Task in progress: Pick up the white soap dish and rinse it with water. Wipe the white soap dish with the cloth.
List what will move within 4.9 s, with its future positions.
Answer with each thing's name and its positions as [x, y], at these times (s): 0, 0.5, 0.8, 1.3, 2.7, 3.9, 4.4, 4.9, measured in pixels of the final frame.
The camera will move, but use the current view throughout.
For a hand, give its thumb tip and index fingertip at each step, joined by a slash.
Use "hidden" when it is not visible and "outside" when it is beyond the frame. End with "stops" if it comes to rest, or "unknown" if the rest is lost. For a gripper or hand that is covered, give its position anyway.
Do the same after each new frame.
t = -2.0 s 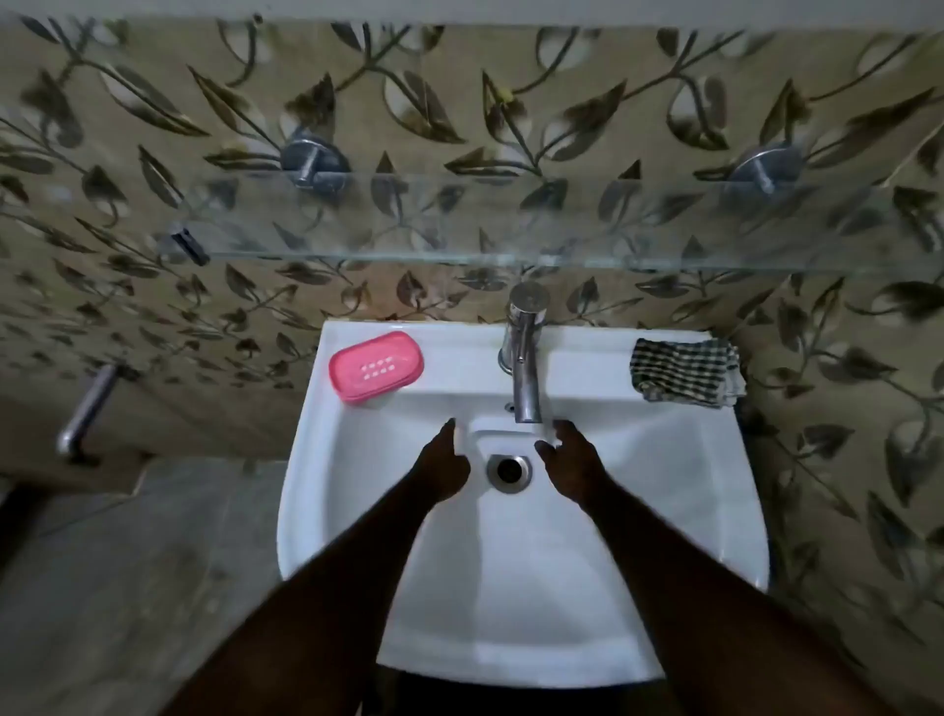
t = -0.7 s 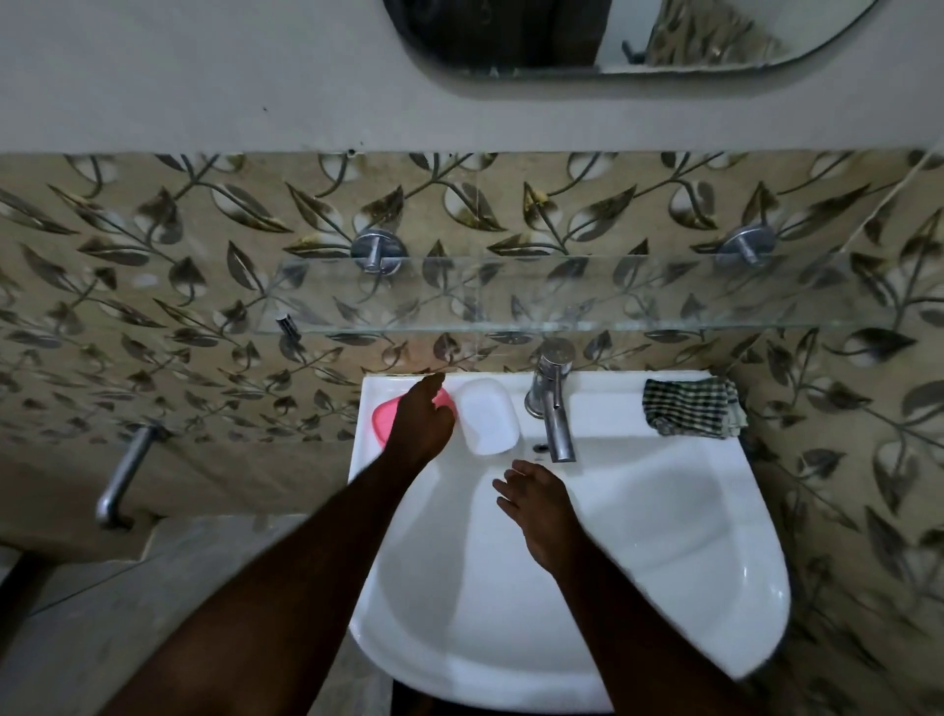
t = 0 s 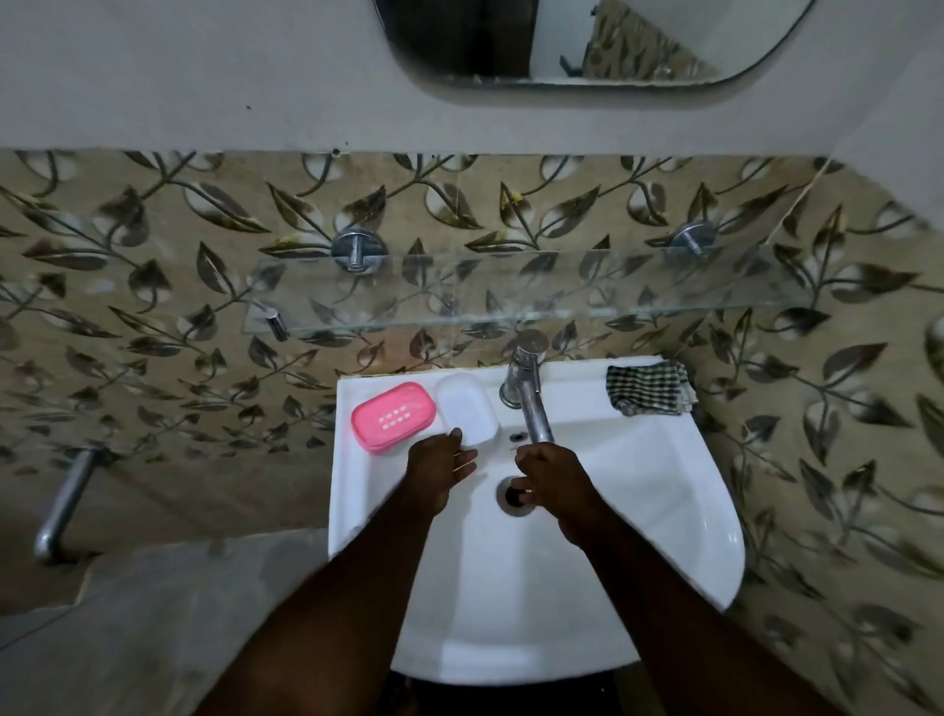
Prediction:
white soap dish: [466, 409] [463, 408] [470, 388] [504, 367] [584, 393] [524, 411] [518, 364] [492, 351]
checkered cloth: [651, 388] [651, 388] [651, 388] [651, 388] [650, 382] [570, 435] [520, 459] [517, 415]
left hand: [464, 434]/[464, 440] [447, 442]/[445, 427] [453, 431]/[451, 402] [460, 399]/[466, 360] [576, 362]/[581, 373] [519, 382]/[548, 384] [500, 345]/[529, 346] [489, 343]/[523, 345]
right hand: [520, 460]/[513, 456] [510, 406]/[503, 390] [514, 389]/[494, 365] [536, 336]/[517, 351] [640, 444]/[639, 423] [567, 409]/[560, 386] [505, 403]/[492, 393] [507, 352]/[493, 345]

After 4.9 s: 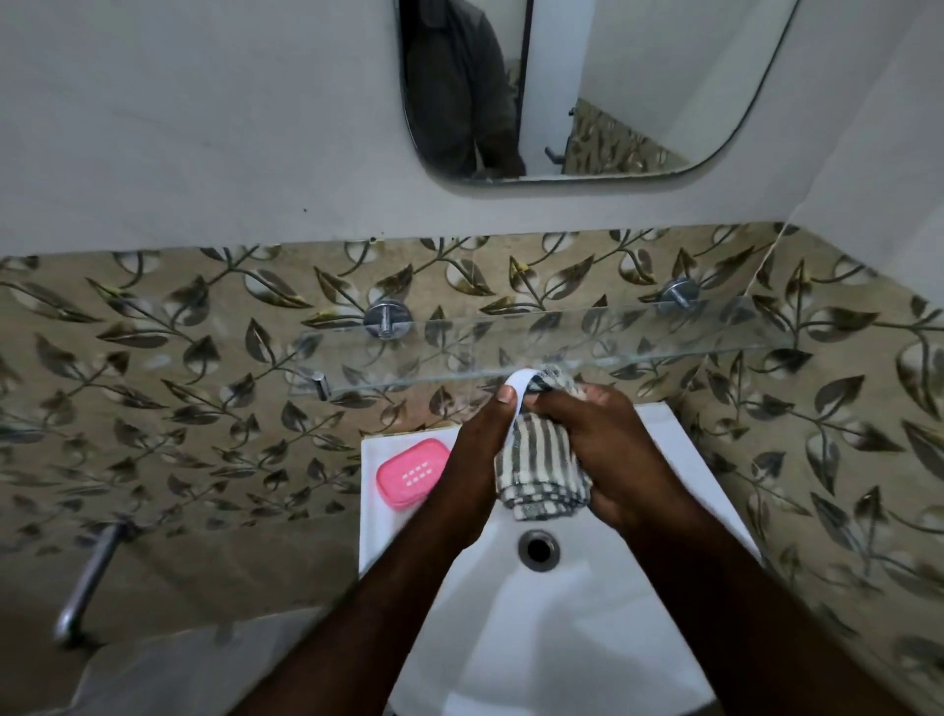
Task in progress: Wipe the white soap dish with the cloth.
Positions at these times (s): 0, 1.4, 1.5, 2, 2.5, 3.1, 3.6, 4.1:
white soap dish: [515, 399] [525, 410] [528, 403] [521, 423] [508, 437] [497, 449] stops
checkered cloth: [541, 455] [508, 555] [514, 534] [526, 501] [500, 537] [497, 516] [503, 499] [524, 491]
left hand: [512, 391]/[541, 392] [512, 383]/[532, 374] [515, 380]/[534, 365] [507, 380]/[522, 383] [495, 424]/[510, 397] [479, 419]/[516, 407] [466, 410]/[512, 403] [487, 414]/[524, 406]
right hand: [530, 397]/[517, 392] [505, 504]/[499, 507] [511, 512]/[494, 490] [524, 518]/[500, 470] [481, 493]/[479, 477] [500, 522]/[478, 474] [516, 513]/[484, 465] [535, 505]/[508, 456]

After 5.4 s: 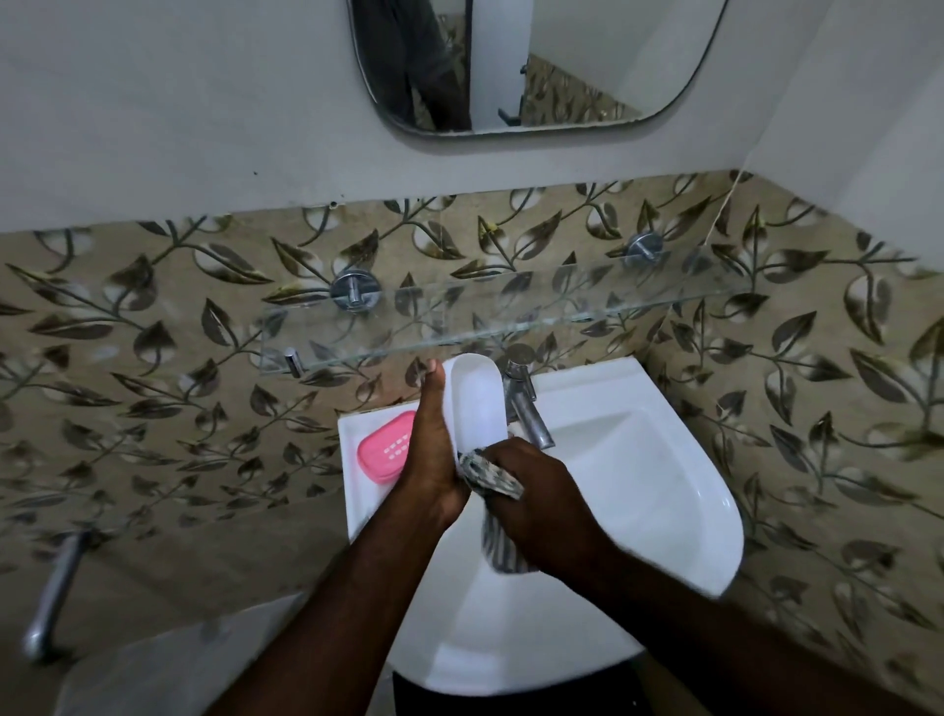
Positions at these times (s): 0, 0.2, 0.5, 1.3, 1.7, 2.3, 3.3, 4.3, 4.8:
white soap dish: [475, 409] [484, 418] [474, 428] [489, 434] [487, 436] [488, 424] [498, 405] [508, 409] [531, 432]
checkered cloth: [494, 495] [491, 500] [502, 487] [568, 445] [487, 485] [508, 493] [517, 460] [553, 471] [556, 420]
left hand: [441, 365]/[484, 376] [455, 368]/[498, 385] [444, 375]/[496, 396] [453, 381]/[504, 397] [448, 402]/[514, 422] [467, 384]/[517, 398] [483, 362]/[525, 371] [488, 365]/[534, 377] [524, 359]/[565, 372]
right hand: [485, 477]/[469, 465] [497, 502]/[473, 479] [511, 486]/[480, 465] [557, 429]/[565, 409] [500, 505]/[478, 491] [488, 469]/[491, 476] [507, 419]/[517, 422] [531, 426]/[515, 427] [548, 415]/[535, 388]

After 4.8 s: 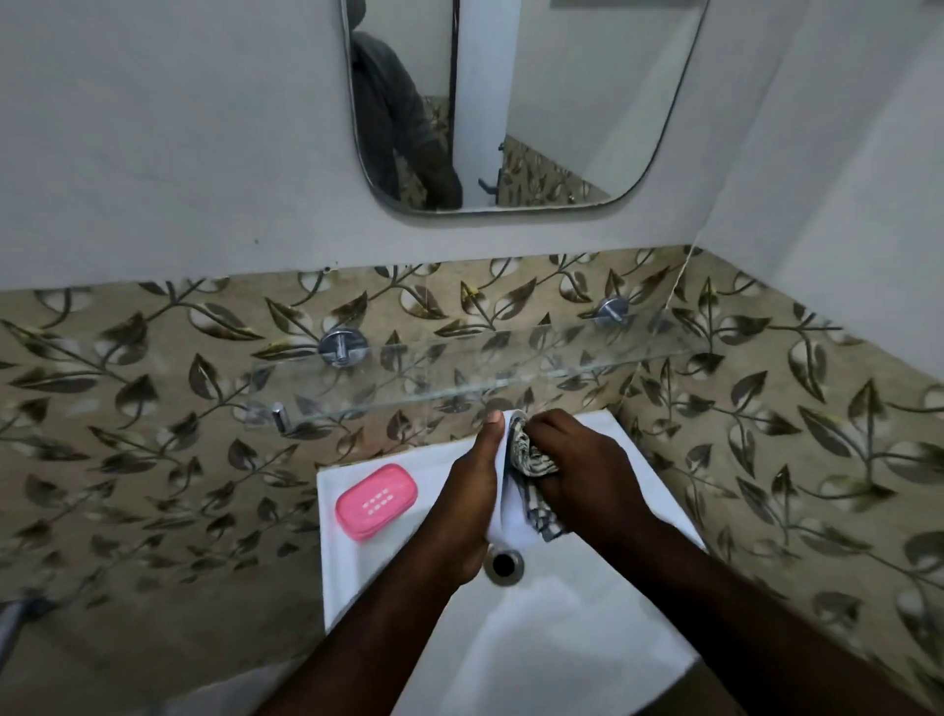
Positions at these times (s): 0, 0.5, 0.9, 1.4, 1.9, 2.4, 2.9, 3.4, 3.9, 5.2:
white soap dish: [510, 484] [510, 447] [517, 464] [498, 452] [512, 432] [499, 478] [496, 492] [495, 489] [485, 480] [501, 475]
checkered cloth: [534, 472] [524, 522] [550, 491] [525, 541] [518, 557] [511, 560] [516, 565] [512, 556] [517, 556] [541, 486]
left hand: [503, 414]/[542, 426] [512, 392]/[537, 406] [518, 417]/[549, 430] [491, 421]/[517, 426] [508, 410]/[510, 395] [500, 448]/[527, 456] [476, 434]/[527, 470] [485, 444]/[527, 489] [503, 459]/[513, 461] [515, 515]/[523, 459]
right hand: [526, 467]/[514, 442] [504, 473]/[495, 475] [530, 439]/[513, 435] [501, 487]/[487, 490] [510, 515]/[497, 518] [487, 513]/[489, 507] [493, 555]/[503, 543] [511, 578]/[488, 536] [485, 539]/[484, 516] [543, 488]/[517, 432]

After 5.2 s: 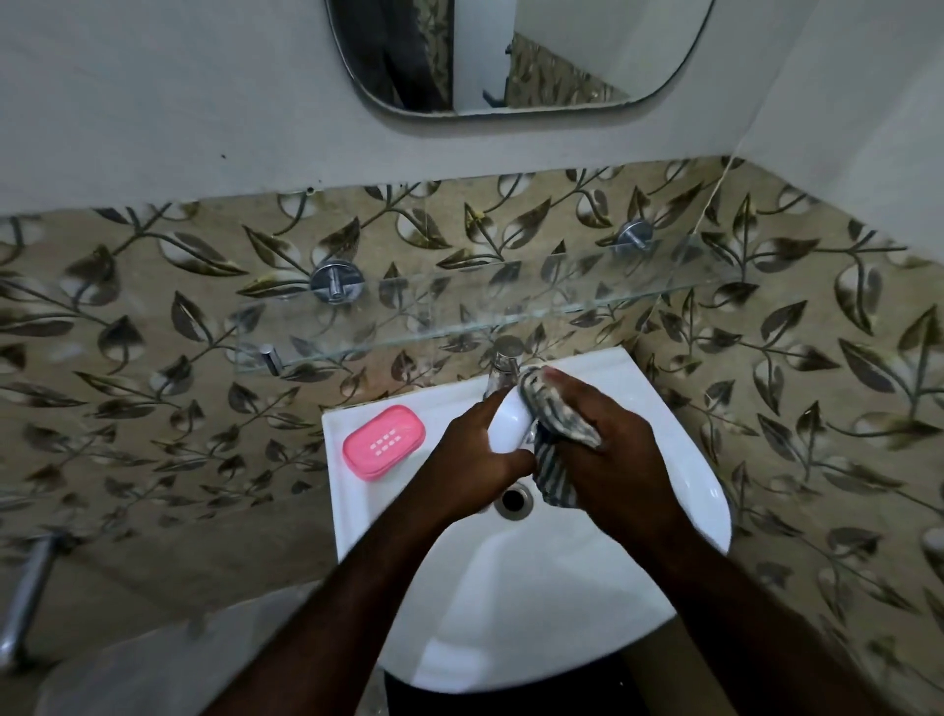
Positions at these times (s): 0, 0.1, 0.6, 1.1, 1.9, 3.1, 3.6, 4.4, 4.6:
white soap dish: [512, 419] [494, 432] [506, 412] [481, 417] [482, 399] [490, 408] [505, 379] [462, 417] [467, 397]
checkered cloth: [556, 431] [521, 433] [538, 397] [501, 409] [532, 473] [514, 402] [470, 462] [495, 412] [540, 446]
left hand: [527, 461]/[536, 401] [526, 454]/[536, 426] [519, 447]/[519, 424] [517, 428]/[524, 399] [512, 423]/[495, 355] [500, 434]/[488, 444] [487, 440]/[499, 441] [486, 442]/[473, 445] [485, 444]/[479, 411]
right hand: [558, 433]/[530, 373] [554, 457]/[505, 386] [549, 422]/[519, 347] [530, 434]/[484, 352] [503, 431]/[489, 388] [548, 431]/[514, 348] [487, 467]/[444, 393] [513, 418]/[469, 353] [519, 398]/[509, 353]

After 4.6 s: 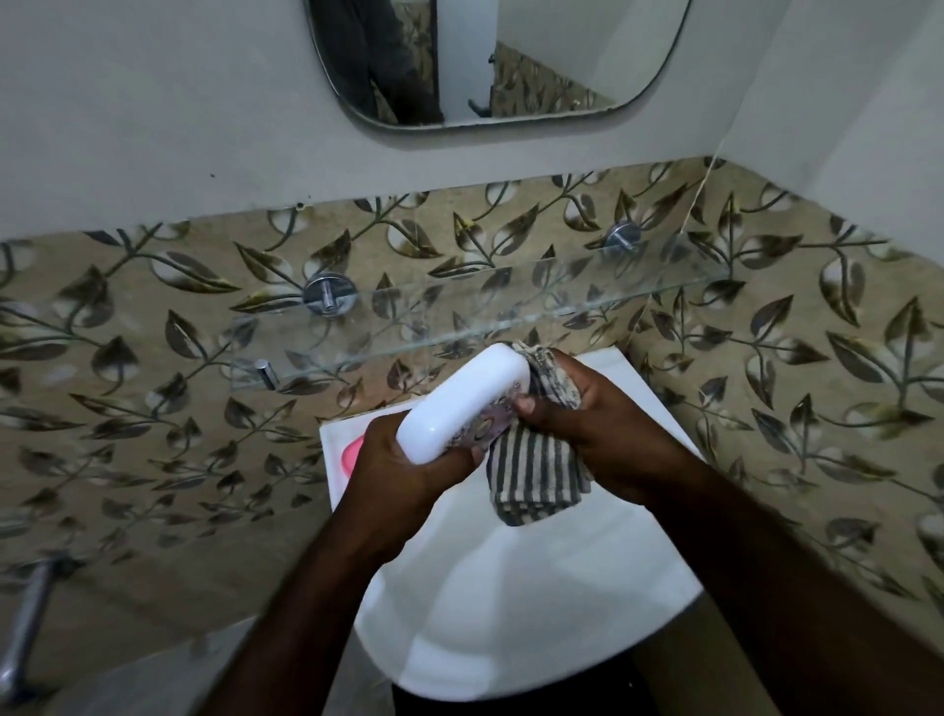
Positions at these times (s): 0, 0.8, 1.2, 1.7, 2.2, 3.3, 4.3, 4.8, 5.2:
white soap dish: [463, 404] [467, 440] [471, 439] [474, 439] [459, 452] [496, 444] [598, 364] [610, 353] [575, 362]
checkered cloth: [537, 450] [504, 458] [484, 471] [505, 443] [488, 479] [585, 481] [565, 426] [584, 412] [615, 377]
left hand: [482, 450]/[475, 418] [501, 456]/[518, 430] [498, 452]/[512, 435] [502, 458]/[509, 449] [499, 457]/[505, 444] [501, 489]/[500, 396] [581, 407]/[596, 404] [587, 401]/[607, 389] [591, 395]/[599, 344]
right hand: [514, 404]/[503, 359] [516, 448]/[475, 400] [502, 467]/[461, 408] [524, 455]/[491, 388] [511, 470]/[466, 411] [529, 470]/[513, 417] [595, 433]/[548, 383] [611, 411]/[566, 357] [621, 352]/[590, 300]

